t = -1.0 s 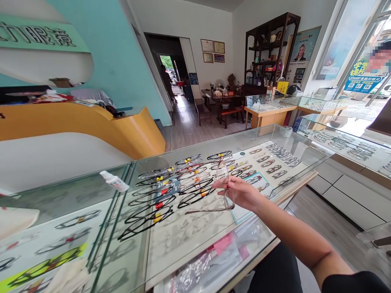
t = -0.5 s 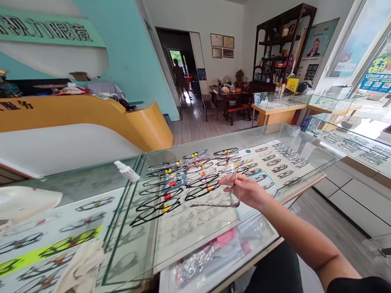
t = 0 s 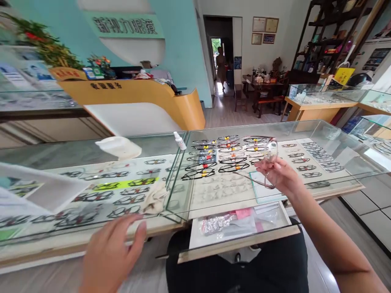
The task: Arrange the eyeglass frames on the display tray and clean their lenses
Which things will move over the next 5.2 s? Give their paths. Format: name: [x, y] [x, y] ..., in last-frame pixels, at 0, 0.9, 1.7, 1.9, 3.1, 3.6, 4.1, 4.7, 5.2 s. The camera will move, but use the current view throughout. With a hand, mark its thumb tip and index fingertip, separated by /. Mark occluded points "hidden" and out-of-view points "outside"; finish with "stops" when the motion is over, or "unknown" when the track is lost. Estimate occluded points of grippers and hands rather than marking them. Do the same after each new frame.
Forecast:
thin-rimmed clear eyeglasses: [269, 164] [266, 179] [277, 186] [278, 186] [262, 191] [241, 204] [238, 211] [242, 206] [257, 207]
small white spray bottle: [180, 141] [180, 141] [180, 141] [180, 141] [190, 157] [213, 198] [225, 196] [178, 188] [148, 182]
beige cleaning cloth: [154, 198] [181, 173] [159, 154] [162, 156] [194, 178] [212, 224] hidden hidden hidden
right hand: [275, 165]/[269, 165] [267, 176]/[267, 176] [277, 181]/[277, 184] [281, 182]/[280, 184] [258, 180]/[264, 183] [236, 202]/[244, 203] [236, 212]/[244, 213] [239, 203]/[245, 205] [258, 204]/[260, 207]

